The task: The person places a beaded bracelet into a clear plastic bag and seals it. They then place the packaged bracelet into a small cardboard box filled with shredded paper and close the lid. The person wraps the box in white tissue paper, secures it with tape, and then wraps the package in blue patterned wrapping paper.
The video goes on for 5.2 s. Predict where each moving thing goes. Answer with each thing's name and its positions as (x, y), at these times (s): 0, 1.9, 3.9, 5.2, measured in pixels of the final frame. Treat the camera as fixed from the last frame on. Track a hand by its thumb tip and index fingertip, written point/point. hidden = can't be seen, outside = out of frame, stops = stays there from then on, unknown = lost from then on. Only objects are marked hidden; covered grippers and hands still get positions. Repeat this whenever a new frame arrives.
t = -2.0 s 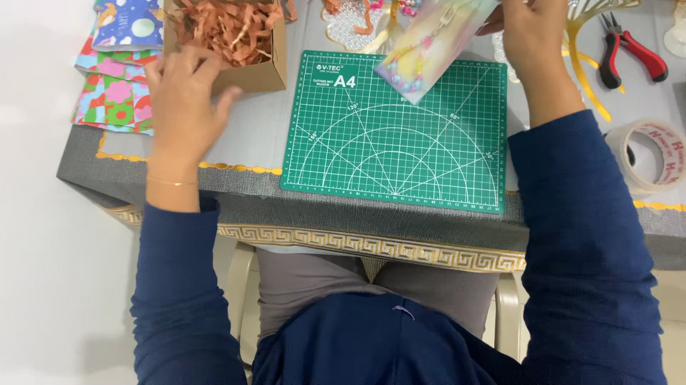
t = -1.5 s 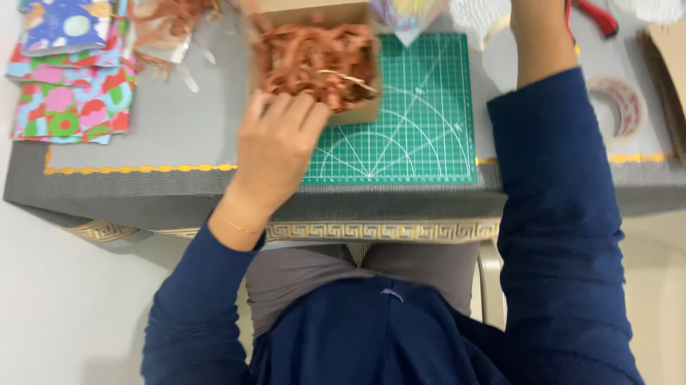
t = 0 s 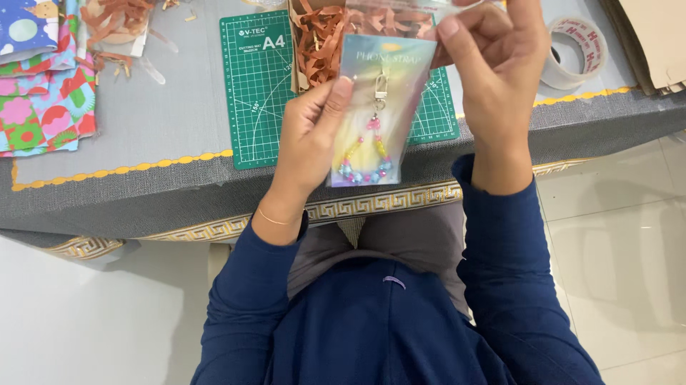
small brown cardboard box: (332, 45) (332, 45) (355, 56) (345, 48)
beaded strap in clear plastic bag: (379, 105) (357, 20) (352, 53) hidden
left hand: (346, 86)/(339, 123) outside outside (274, 87)/(272, 38)
right hand: (448, 21)/outside (419, 32)/outside unknown

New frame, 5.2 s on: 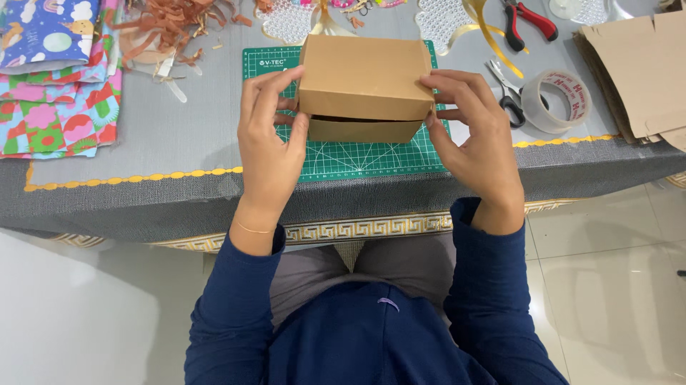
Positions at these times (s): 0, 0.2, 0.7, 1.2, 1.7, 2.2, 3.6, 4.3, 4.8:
small brown cardboard box: (366, 86) (366, 86) (365, 88) (367, 88) (370, 86) (370, 86) (361, 116) (384, 78) (398, 22)
left hand: (298, 113)/(302, 72) (298, 115)/(297, 79) (307, 123)/(303, 90) (316, 132)/(315, 106) (314, 125)/(318, 110) (314, 130)/(318, 111) (327, 156)/(340, 131) (333, 123)/(359, 91) (352, 55)/(373, 23)
right hand: (435, 114)/(423, 81) (431, 127)/(422, 89) (420, 125)/(421, 94) (417, 132)/(422, 104) (425, 78)/(442, 51) (418, 41)/(424, 28) (413, 125)/(399, 96) (420, 116)/(420, 85) (431, 50)/(430, 34)

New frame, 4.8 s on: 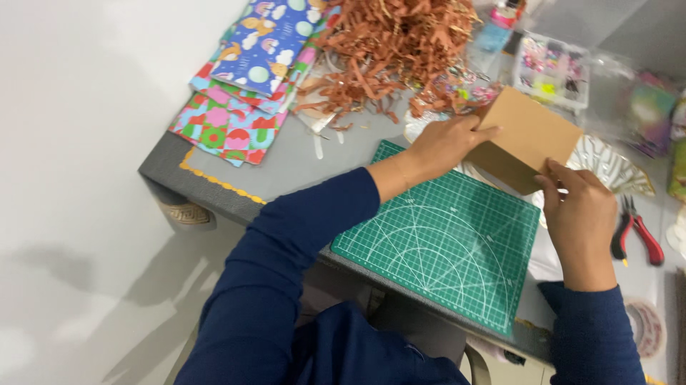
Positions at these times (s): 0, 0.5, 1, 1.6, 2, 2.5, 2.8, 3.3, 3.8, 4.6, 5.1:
small brown cardboard box: (523, 139) (531, 134) (539, 129) stops
blue patterned wrapping paper with white back: (268, 41) (268, 41) (281, 27) outside (444, 166) (427, 174) (427, 174) (427, 174) (427, 174) (418, 159) (434, 154)
left hand: (464, 143)/(500, 129) (372, 33)/(361, 8) (274, 65)/(214, 44) (237, 18)/(235, 14) (388, 241)/(389, 232) outside/(407, 372) outside/(413, 354) (358, 264)/(367, 258) outside/(432, 375) (369, 163)/(362, 161) (348, 153)/(344, 142)
right hand: (542, 179)/(549, 165) (533, 181)/(563, 150) (527, 184)/(563, 150) (531, 186)/(566, 151) (529, 188)/(566, 151) (525, 188)/(562, 150) (524, 188)/(561, 150) (525, 189)/(562, 150) (523, 189)/(561, 149) (542, 184)/(589, 150) (456, 205)/(437, 203)

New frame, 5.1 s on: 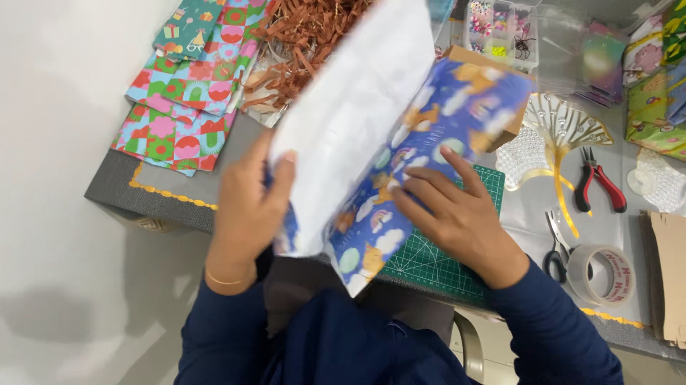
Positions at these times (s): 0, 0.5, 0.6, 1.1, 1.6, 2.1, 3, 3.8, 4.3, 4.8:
blue patterned wrapping paper with white back: (381, 144) (353, 166) (351, 163) (301, 133) (302, 144) (298, 150) (299, 154) (267, 212) (278, 170) (332, 165)
left hand: (289, 158)/(287, 146) (259, 137)/(262, 142) (256, 135)/(259, 140) (133, 77)/(126, 87) (353, 207)/(355, 167) (382, 241)/(390, 197) (339, 259)/(392, 241) (142, 268)/(163, 287) unknown
right hand: (409, 193)/(391, 194) (404, 192)/(385, 166) (401, 178)/(380, 164) (489, 194)/(456, 193) (465, 172)/(476, 144) (446, 158)/(451, 137) (466, 145)/(459, 139) (387, 127)/(392, 84) (471, 164)/(464, 157) (472, 232)/(470, 216)

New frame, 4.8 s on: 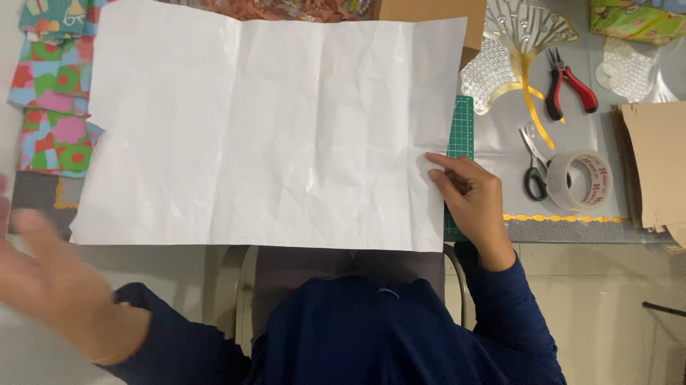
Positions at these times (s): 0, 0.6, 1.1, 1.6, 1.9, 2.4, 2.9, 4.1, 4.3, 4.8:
small brown cardboard box: (434, 13) (434, 13) outside (435, 39) (390, 102) (374, 121) (391, 127) (475, 101) stops
blue patterned wrapping paper with white back: (270, 134) (256, 133) (262, 134) (261, 133) (271, 133) (315, 122) stops
roll of clear tape: (579, 181) (579, 181) (579, 181) (579, 181) (579, 181) (579, 181) (579, 181) (514, 165) (530, 162) (518, 175)
right hand: (433, 173)/(429, 157) (460, 103)/(477, 52) (452, 45)/outside (456, 98)/outside (420, 149)/(402, 76) (436, 101)/(406, 85) (438, 96)/(416, 65) (487, 196)/(486, 190) (495, 194)/(533, 176) (497, 204)/(535, 185)

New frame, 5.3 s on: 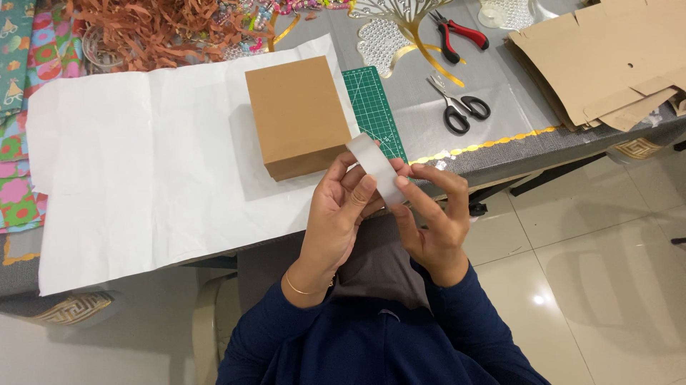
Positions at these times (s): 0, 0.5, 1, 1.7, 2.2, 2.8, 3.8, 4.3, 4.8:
roll of clear tape: (377, 170) (392, 173) (418, 171) (399, 171) (376, 182) (378, 180) (374, 191) stops
left hand: (372, 178)/(375, 150) (402, 203)/(401, 169) (403, 208)/(413, 200) (405, 212)/(399, 202) (401, 215)/(398, 200) (406, 215)/(402, 197) (395, 218)/(387, 211) stops
right hand: (393, 200)/(397, 176) (405, 208)/(426, 161) (423, 192)/(416, 172) (424, 185)/(410, 177) (408, 196)/(411, 194) (414, 187)/(417, 189) (406, 196)/(413, 189) (409, 192)/(413, 191) (411, 190)/(413, 188)

